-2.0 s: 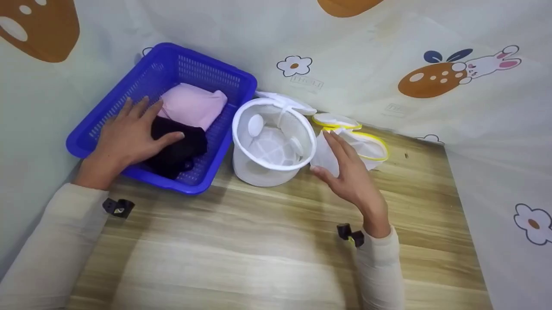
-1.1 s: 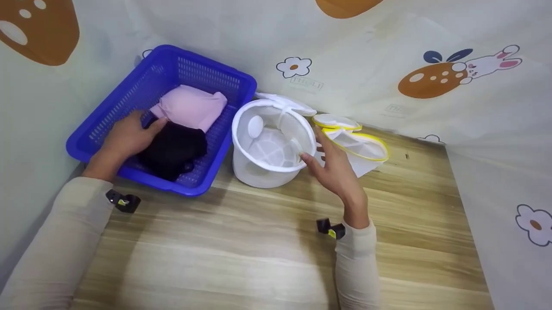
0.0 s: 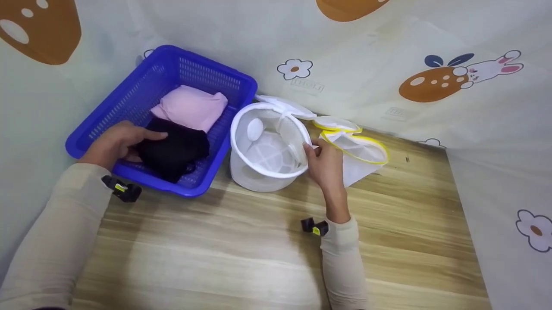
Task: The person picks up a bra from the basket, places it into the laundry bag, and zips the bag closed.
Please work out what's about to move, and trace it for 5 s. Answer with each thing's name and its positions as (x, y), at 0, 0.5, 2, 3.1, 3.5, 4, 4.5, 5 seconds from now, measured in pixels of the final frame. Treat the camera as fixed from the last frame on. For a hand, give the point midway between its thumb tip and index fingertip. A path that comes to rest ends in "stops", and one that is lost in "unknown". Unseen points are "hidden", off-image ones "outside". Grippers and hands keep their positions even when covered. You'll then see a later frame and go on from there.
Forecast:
black bra: (173, 150) (181, 149) (184, 143) (183, 115) (192, 97) (214, 78) (246, 72) (270, 94)
left hand: (155, 139) (162, 140) (167, 137) (161, 111) (168, 95) (189, 74) (222, 65) (248, 86)

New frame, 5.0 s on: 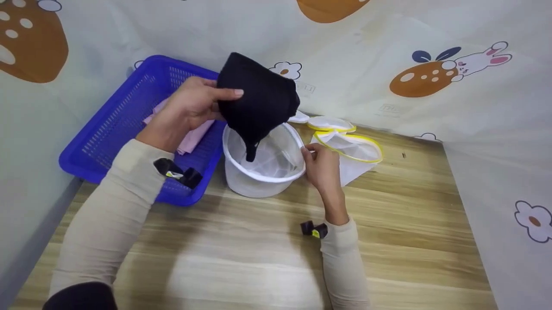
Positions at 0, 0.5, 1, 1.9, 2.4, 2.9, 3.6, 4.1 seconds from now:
black bra: (258, 100) (262, 120) (265, 138) (267, 137) (273, 145) stops
left hand: (236, 93) (243, 114) (248, 129) (257, 130) (264, 142) (270, 139) (263, 136) (242, 136)
right hand: (300, 150) (304, 147) (305, 145) (305, 143) (308, 142) stops

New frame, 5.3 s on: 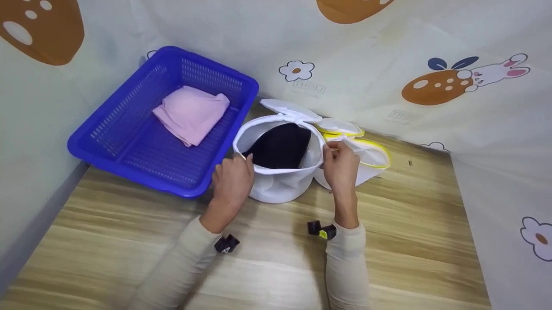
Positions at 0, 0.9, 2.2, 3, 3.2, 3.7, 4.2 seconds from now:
white round mesh laundry bag: (279, 158) (281, 156) (281, 157) (280, 158) (281, 159) (286, 163) (289, 166)
left hand: (243, 163) (252, 152) (252, 154) (252, 155) (253, 156) (259, 159) (261, 160)
right hand: (321, 148) (325, 143) (319, 118) (315, 123) (314, 122) (323, 121) (329, 122)

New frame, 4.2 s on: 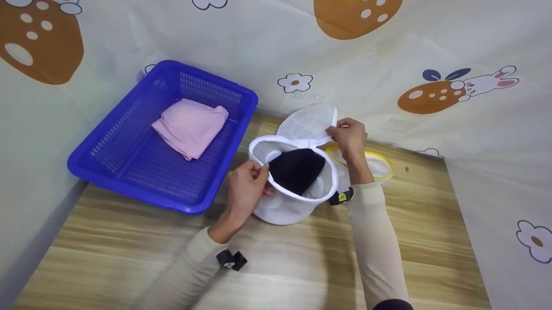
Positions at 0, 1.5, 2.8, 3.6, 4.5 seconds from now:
left hand: (264, 173) (259, 172) (261, 171) (260, 169) (254, 163)
right hand: (328, 133) (343, 132) (348, 144) (339, 154) (332, 165)

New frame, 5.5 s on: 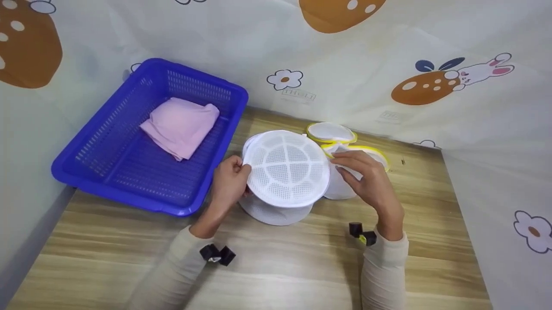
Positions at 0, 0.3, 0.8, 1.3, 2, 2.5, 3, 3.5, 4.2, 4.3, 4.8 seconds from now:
white round mesh laundry bag: (284, 176) (284, 177) (286, 180) (284, 180) (282, 181) (280, 183) stops
left hand: (243, 172) (242, 174) (243, 175) (240, 178) (274, 146) (297, 149) (294, 155) (292, 154) (298, 147) (296, 150) (289, 148)
right hand: (331, 169) (333, 155) (315, 149) (310, 153) (305, 155) (303, 153) (307, 151) (309, 152) stops

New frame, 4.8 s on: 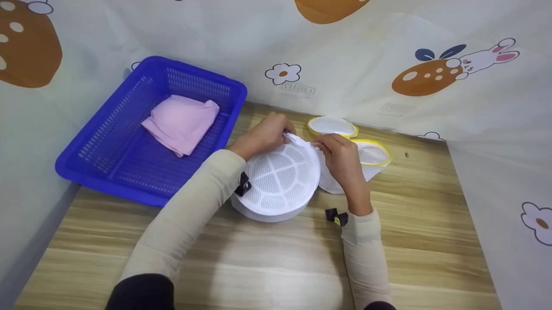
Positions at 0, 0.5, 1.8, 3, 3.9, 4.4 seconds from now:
left hand: (288, 142) (286, 143) (283, 140) (279, 138) (303, 144) (299, 141)

